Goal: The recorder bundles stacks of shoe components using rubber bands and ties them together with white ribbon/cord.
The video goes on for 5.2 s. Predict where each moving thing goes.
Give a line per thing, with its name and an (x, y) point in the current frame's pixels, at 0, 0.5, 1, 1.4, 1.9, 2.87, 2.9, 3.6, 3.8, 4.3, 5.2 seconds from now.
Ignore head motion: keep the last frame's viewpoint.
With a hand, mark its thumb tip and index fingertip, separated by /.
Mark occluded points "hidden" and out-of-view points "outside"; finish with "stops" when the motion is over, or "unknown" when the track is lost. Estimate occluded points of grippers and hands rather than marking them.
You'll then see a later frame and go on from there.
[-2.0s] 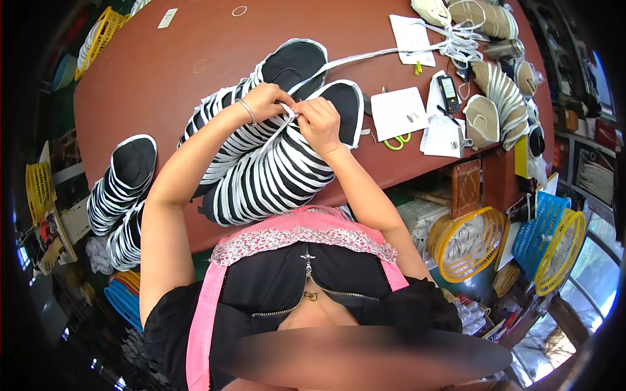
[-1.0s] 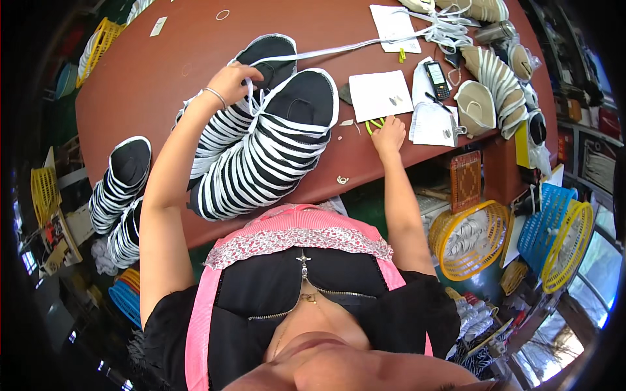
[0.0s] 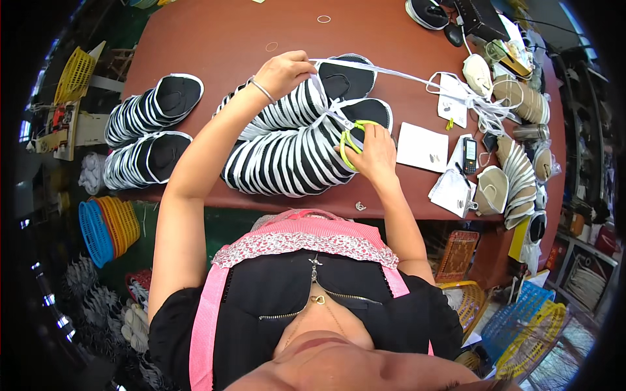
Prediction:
green-handled scissors: (350, 137) (290, 133) (283, 141) stops
stack of black white-edged shoe uppers: (145, 160) (145, 160) (145, 160) (138, 165) (145, 167) (139, 168) (138, 169) (156, 174) (163, 174) (168, 166) (162, 165)
long white ribbon: (377, 68) (212, 92) (192, 144) (216, 148) (206, 147) (195, 144) (191, 143) (186, 137) (203, 139) (223, 132) (163, 126)
left hand: (309, 74)/(313, 70) (153, 110)/(161, 103) (154, 154)/(158, 151) (132, 170)/(122, 164) (146, 174)/(134, 169) (131, 171)/(139, 166) (131, 172)/(140, 168) (135, 179)/(150, 177) (135, 164)/(152, 163) (157, 148)/(165, 164) (118, 178)/(115, 166)
right hand: (343, 145)/(366, 128) (296, 139)/(309, 128) (164, 163)/(162, 156) (184, 156)/(186, 151) (167, 159)/(169, 155) (155, 168)/(157, 163) (155, 168)/(157, 163) (163, 174)/(171, 169) (181, 167)/(189, 165) (169, 157)/(187, 140) (147, 165)/(142, 162)

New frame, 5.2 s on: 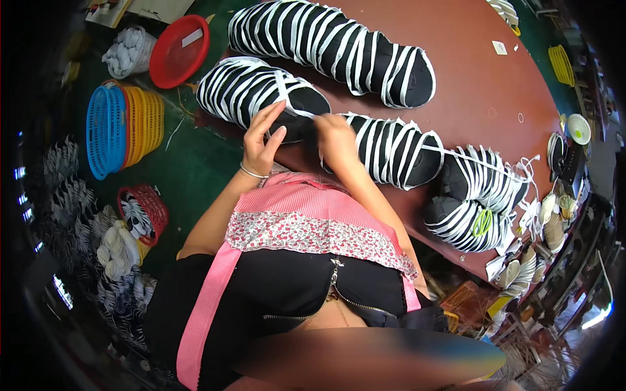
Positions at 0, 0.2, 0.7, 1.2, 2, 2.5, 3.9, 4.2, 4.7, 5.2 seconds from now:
stack of black white-edged shoe uppers: (313, 125) (313, 125) (313, 125) (278, 117) (261, 135) (267, 146) (272, 120) (281, 122) (303, 128) (304, 126)
long white ribbon: (445, 152) (441, 149) (444, 147) (445, 144) (451, 150) (459, 156) (414, 85) (432, 115) (448, 111) (422, 127)
left hand: (282, 127)/(282, 103) (285, 106)/(291, 89) (282, 131)/(294, 122) (211, 93)/(217, 92) (208, 107)/(231, 115) (223, 128)/(240, 138) (208, 60)/(203, 76) (204, 78)/(207, 81) (210, 79)/(218, 83) (225, 77)/(237, 84)
right hand: (323, 128)/(317, 119) (298, 117)/(297, 112) (296, 129)/(302, 121) (281, 114)/(280, 106) (268, 139)/(262, 130) (272, 145)/(267, 138) (293, 173)/(298, 148) (296, 174)/(306, 155) (355, 166)/(372, 155) (307, 143)/(332, 143)

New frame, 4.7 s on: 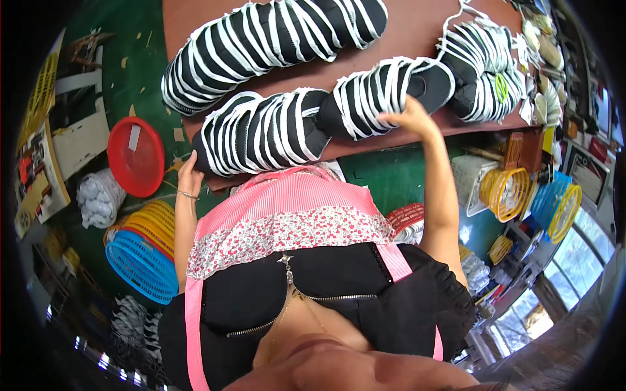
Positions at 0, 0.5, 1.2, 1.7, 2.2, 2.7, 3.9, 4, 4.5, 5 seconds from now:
stack of black white-edged shoe uppers: (308, 119) (308, 117) (296, 130) stops
stack of black white-edged shoe uppers: (269, 41) (269, 41) (269, 41) (259, 46) (247, 56) (262, 53) (254, 49) (260, 38) (289, 37) (301, 33)
long white ribbon: (446, 34) (429, 58) (370, 11) (363, 5) (363, 5) (363, 5) (363, 5) (363, 5) (427, 14) (448, 15)
left hand: (192, 153)/(200, 148) (203, 140)/(217, 134) (142, 156)/(150, 148) (172, 101)/(181, 97) (184, 109)/(200, 94) (202, 88)/(224, 80) (181, 87)/(173, 91) (206, 54)/(194, 44) (237, 42)/(234, 30) (222, 57)/(220, 35)
right hand: (381, 117)/(382, 97) (329, 131)/(347, 113) (349, 54)/(351, 44) (291, 57)/(262, 17) (256, 58)/(242, 58) (267, 66)/(264, 69) (232, 73)/(238, 73) (225, 76)/(232, 68) (260, 48)/(257, 43) (251, 49)/(242, 45)

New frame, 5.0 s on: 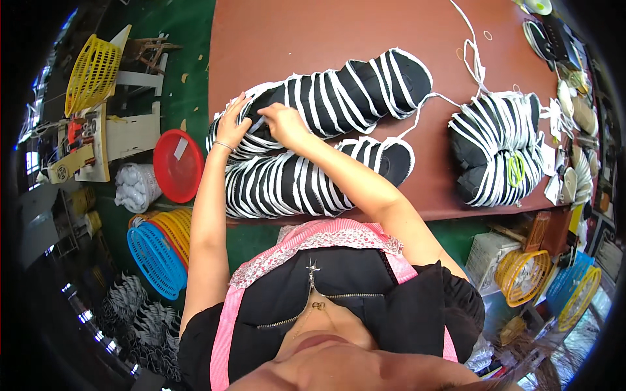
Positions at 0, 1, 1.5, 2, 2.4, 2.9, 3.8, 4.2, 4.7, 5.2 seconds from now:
stack of black white-edged shoe uppers: (315, 106) (320, 102) (317, 105) (300, 114) (299, 121) (310, 106) (325, 116) (325, 110) (322, 84) (284, 97)
long white ribbon: (435, 96) (342, 72) (294, 102) (279, 121) (284, 135) (409, 97) (437, 33) stops
left hand: (248, 118)/(248, 97) (333, 85)/(335, 67) (267, 114)/(265, 112) (256, 113)/(256, 113) (260, 129)/(258, 121) (276, 111)/(278, 100) (313, 121)/(319, 110) (313, 110)/(317, 90) (284, 74)/(315, 76) (255, 108)/(265, 89)
right hand: (266, 118)/(260, 113) (351, 67)/(343, 71) (360, 98)/(360, 93) (373, 87)/(352, 91) (311, 121)/(303, 119) (343, 118)/(337, 88) (358, 115)/(361, 91) (359, 105)/(362, 82) (348, 94)/(349, 73) (323, 90)/(312, 84)

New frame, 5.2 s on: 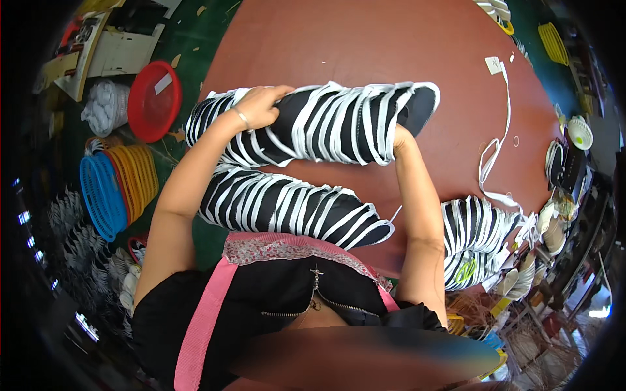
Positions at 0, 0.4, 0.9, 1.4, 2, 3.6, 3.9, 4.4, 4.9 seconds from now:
stack of black white-edged shoe uppers: (311, 123) (308, 137) (313, 141) (334, 153) (318, 147) (422, 228) (422, 228) (356, 163) (343, 156)
long white ribbon: (489, 158) (489, 158) (421, 202) (429, 207) (380, 142) (442, 236) (424, 245) (409, 232) (416, 214)
left hand: (271, 110)/(291, 92) (283, 121)/(303, 113) (303, 113)/(316, 88) (365, 141)/(394, 131) (341, 127)/(379, 121) (417, 222)/(415, 214) (395, 223)/(431, 209) (345, 171)/(343, 159) (341, 176)/(341, 169)
right hand: (350, 130)/(342, 113) (345, 140)/(333, 128) (325, 129)/(313, 121) (341, 139)/(337, 127) (404, 153)/(409, 150) (369, 223)/(366, 215) (384, 199)/(380, 187) (389, 190)/(377, 181) (403, 190)/(397, 186)

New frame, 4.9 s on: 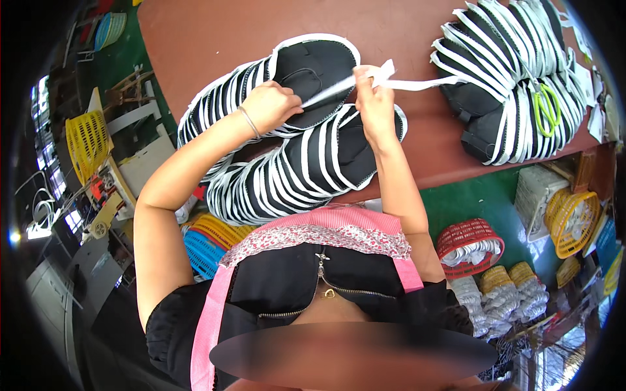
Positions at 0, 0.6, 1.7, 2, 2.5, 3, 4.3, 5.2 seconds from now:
long white ribbon: (386, 80) (368, 109) (333, 57) (393, 138) (443, 96) (407, 76) (370, 40) (360, 52)
left hand: (298, 112)/(295, 106) (309, 109)/(307, 100) outside (316, 80)/(313, 75) (297, 98)/(298, 94) (311, 100)/(307, 94) (319, 127)/(332, 123) (327, 124)/(320, 118)
right hand: (360, 70)/(358, 72) (386, 123)/(373, 110) (372, 128)/(353, 129) (446, 108)/(428, 114) (559, 47)/(553, 45) (370, 145)/(374, 134) (329, 83)/(324, 88) (342, 102)/(341, 97)

